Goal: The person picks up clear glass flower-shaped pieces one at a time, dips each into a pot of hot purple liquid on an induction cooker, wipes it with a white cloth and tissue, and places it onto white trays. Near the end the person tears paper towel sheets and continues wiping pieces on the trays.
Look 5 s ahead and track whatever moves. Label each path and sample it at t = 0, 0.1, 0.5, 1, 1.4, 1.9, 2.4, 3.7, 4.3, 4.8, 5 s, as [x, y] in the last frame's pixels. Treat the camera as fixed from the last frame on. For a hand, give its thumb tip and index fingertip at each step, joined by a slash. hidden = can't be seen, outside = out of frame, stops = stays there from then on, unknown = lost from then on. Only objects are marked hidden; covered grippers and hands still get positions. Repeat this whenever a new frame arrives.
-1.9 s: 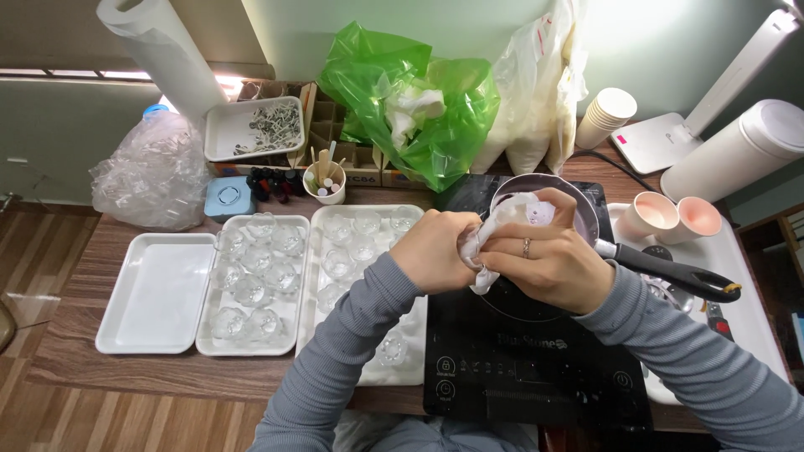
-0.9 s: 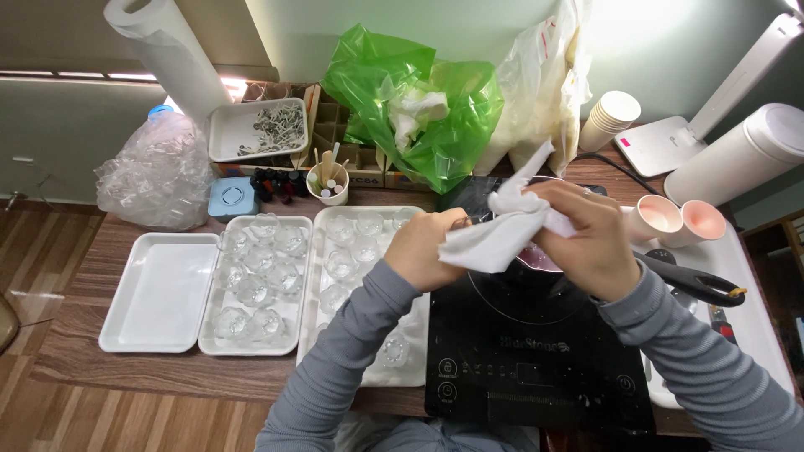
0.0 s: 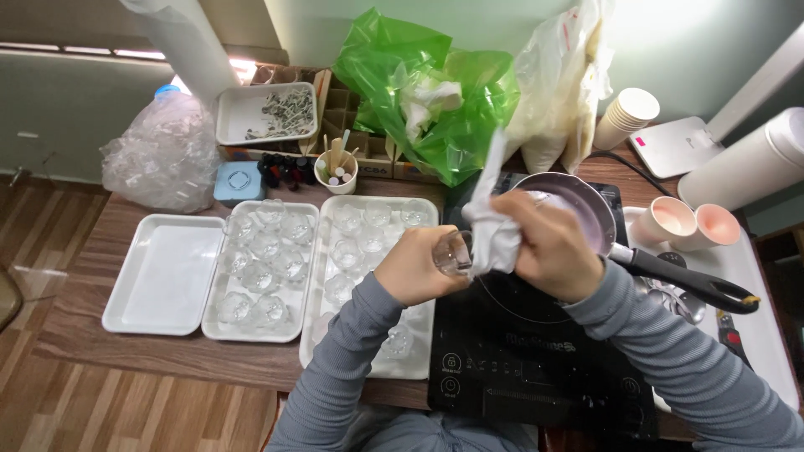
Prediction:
white tissue: [492, 226] [495, 218] [443, 281] [438, 259] [394, 269] hidden hidden hidden [343, 278] [282, 266] [297, 285]
clear glass flower piece: [454, 252] [436, 252] [366, 263] [304, 306] [320, 299] [348, 278] [322, 336] hidden hidden [341, 311] [341, 311]
left hand: [475, 278]/[465, 257] [453, 278]/[442, 262] [397, 274]/[356, 257] [324, 316]/[292, 297] [319, 322]/[291, 291] [322, 343]/[309, 297] [307, 341]/[299, 303] [229, 337]/[213, 313] [213, 325]/[208, 306] [299, 290]/[252, 260] [307, 287]/[296, 262]
right hand: [503, 236]/[488, 203] [506, 221]/[490, 185] [451, 258]/[455, 257] [360, 293]/[325, 269] [306, 321]/[302, 281] [326, 302]/[324, 264] [319, 354]/[302, 320] [277, 334]/[271, 298] [274, 336]/[268, 296] [289, 258]/[271, 231] [300, 281]/[281, 262]

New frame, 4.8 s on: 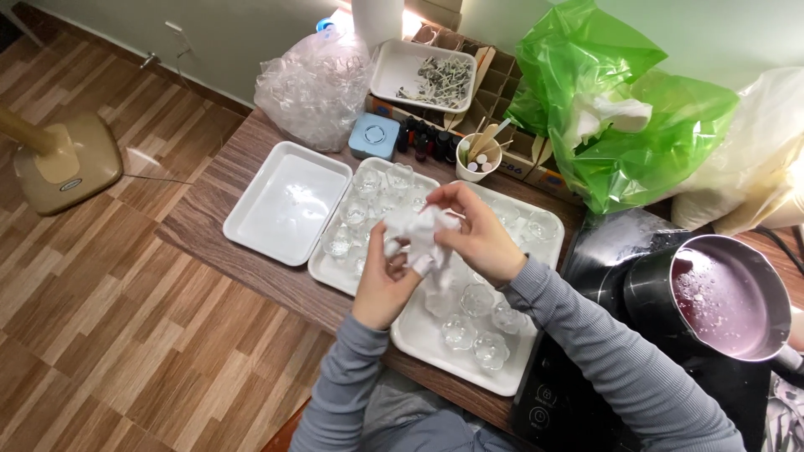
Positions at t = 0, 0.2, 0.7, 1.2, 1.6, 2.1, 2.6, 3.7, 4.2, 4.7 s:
white tissue: [421, 236] [444, 254] [636, 129] [556, 151] [556, 145] [617, 163] stops
left hand: [427, 265]/[391, 219] [431, 263]/[426, 235] [470, 255]/[462, 216] [470, 258]/[467, 226] [454, 248]/[452, 218] [445, 251]/[442, 222] [442, 251]/[433, 223] [414, 286]/[407, 264] [414, 275]/[407, 267] [438, 281]/[428, 277]
right hand: [438, 233]/[429, 200] [443, 260]/[431, 234] [538, 168]/[542, 156] [528, 175]/[525, 174] [517, 166]/[514, 166] [508, 152]/[510, 150] [505, 148]/[505, 149] [510, 192]/[508, 184] [498, 222]/[499, 215] [495, 232]/[498, 225]

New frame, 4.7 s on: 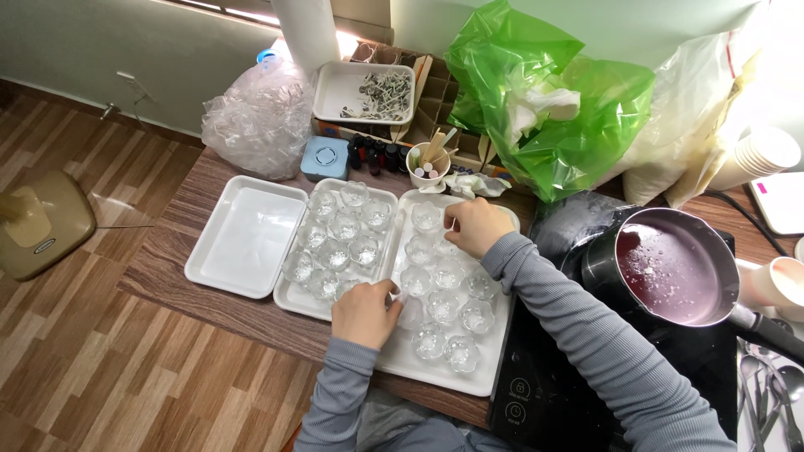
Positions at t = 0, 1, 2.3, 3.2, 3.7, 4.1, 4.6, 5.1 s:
left hand: [400, 296]/[391, 292] [408, 267]/[398, 262] [407, 197]/[407, 197] [402, 231]/[401, 222] [401, 220]/[402, 218] [411, 278]/[402, 260] [397, 249]/[397, 247] [427, 272]/[420, 259]
right hand: [450, 236]/[453, 229] [453, 227]/[457, 227] [497, 204]/[490, 206] [484, 235]/[483, 234] [503, 233]/[502, 236] [488, 239]/[493, 240] [479, 260]/[485, 258] [484, 271]/[496, 263]

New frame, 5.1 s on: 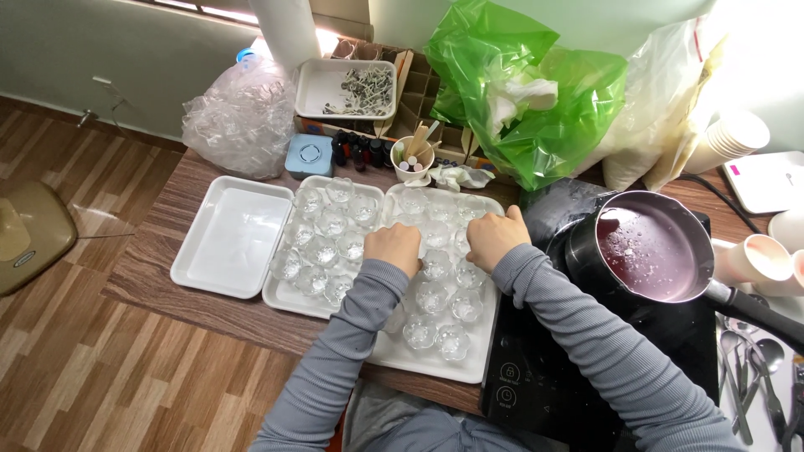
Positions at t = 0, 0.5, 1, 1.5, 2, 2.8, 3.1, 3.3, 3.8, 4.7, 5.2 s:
clear glass flower piece: [452, 343] [452, 343] [452, 343] [452, 343] [452, 343] [452, 343] [455, 340] [463, 320] hidden hidden hidden
left hand: [415, 261]/[408, 249] [420, 299]/[408, 285] [400, 289]/[388, 277] [384, 310]/[375, 301] [374, 311]/[370, 305] [385, 287]/[368, 285] [382, 293]/[362, 291] [380, 304]/[363, 302] [374, 322]/[366, 309] [374, 318]/[365, 314] [342, 280]/[335, 264]
right hand: [470, 258]/[482, 250] [462, 292]/[471, 283] [458, 299]/[460, 288] [445, 291]/[453, 289] [456, 294]/[465, 292] [450, 302]/[467, 303] [461, 328]/[474, 328] [466, 307]/[479, 305] [442, 316]/[451, 301] [447, 308]/[453, 308] [436, 302]/[440, 297]

